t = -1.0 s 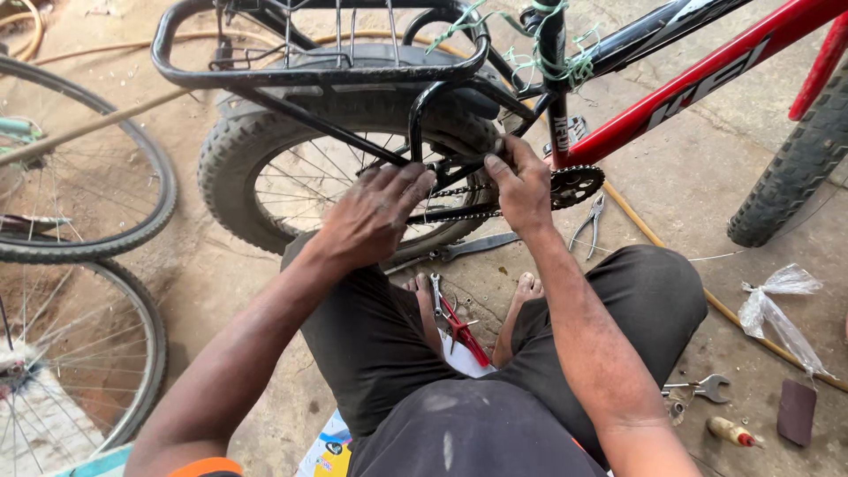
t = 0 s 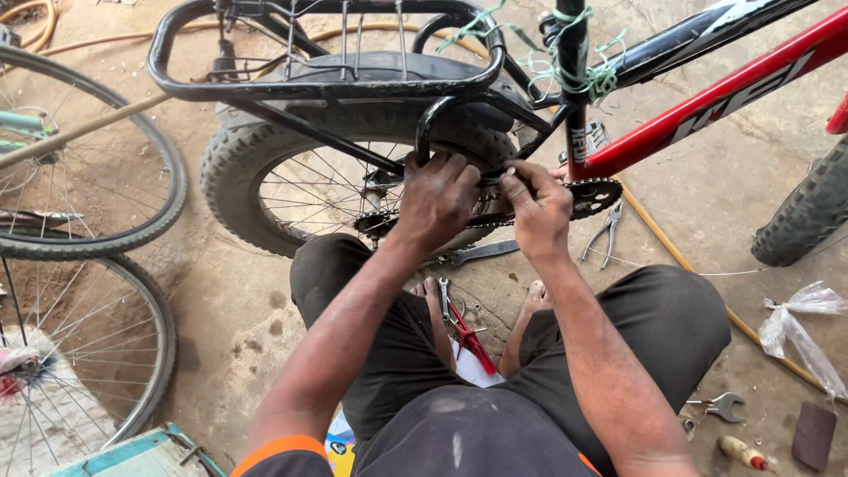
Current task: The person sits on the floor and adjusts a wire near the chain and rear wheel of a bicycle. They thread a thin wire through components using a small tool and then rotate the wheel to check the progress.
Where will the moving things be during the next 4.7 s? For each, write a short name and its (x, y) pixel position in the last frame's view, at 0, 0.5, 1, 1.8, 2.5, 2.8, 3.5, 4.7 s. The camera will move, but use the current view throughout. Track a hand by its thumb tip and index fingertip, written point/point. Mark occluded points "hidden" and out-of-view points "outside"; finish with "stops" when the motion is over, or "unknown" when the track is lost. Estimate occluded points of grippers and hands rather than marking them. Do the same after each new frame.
small black metal brake arm: (490, 178) (484, 181) (482, 183) (472, 189) (469, 187) (482, 192) (489, 195) (469, 197)
small silver bolt: (510, 171) (504, 177) (504, 173) hidden hidden hidden hidden (496, 205)
left hand: (478, 184)/(473, 174) (463, 188)/(473, 172) (442, 198)/(459, 178) (436, 237)/(434, 229) (451, 218)/(444, 200) (466, 191)/(476, 180) (477, 196)/(475, 183) (310, 204)/(301, 200)
right hand: (501, 179)/(502, 167) (496, 186)/(498, 174) (496, 181)/(501, 167) (474, 200)/(491, 177) (479, 198)/(489, 182) (488, 197)/(488, 182) (492, 201)/(494, 179) (482, 214)/(517, 152)

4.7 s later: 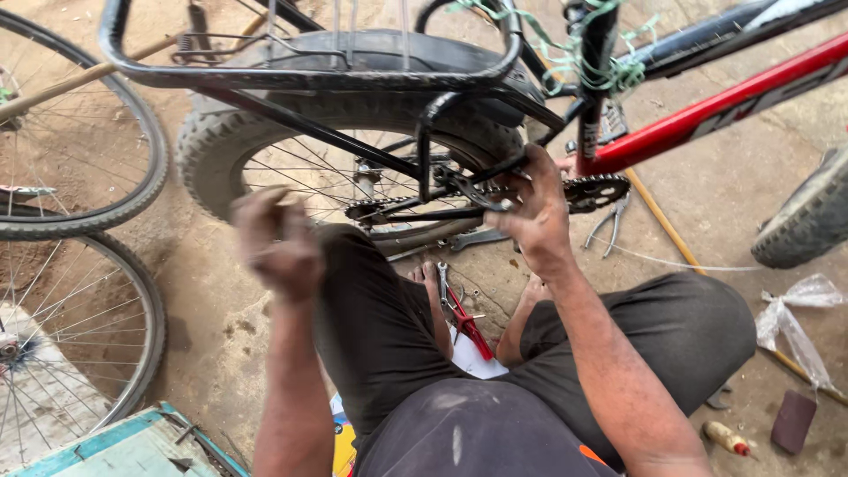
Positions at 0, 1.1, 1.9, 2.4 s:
fat-tire bicycle wheel with sprocket: (347, 148) (348, 155) (325, 151) (325, 151)
small silver bolt: (505, 204) (520, 170) (513, 176) (509, 177)
left hand: (298, 199)/(288, 195) (174, 194)/(198, 179) (119, 225)/(120, 224) (173, 234)/(184, 232)
right hand: (488, 214)/(531, 145) (512, 179)/(519, 150) (509, 181)/(520, 163) (501, 184)/(510, 157)

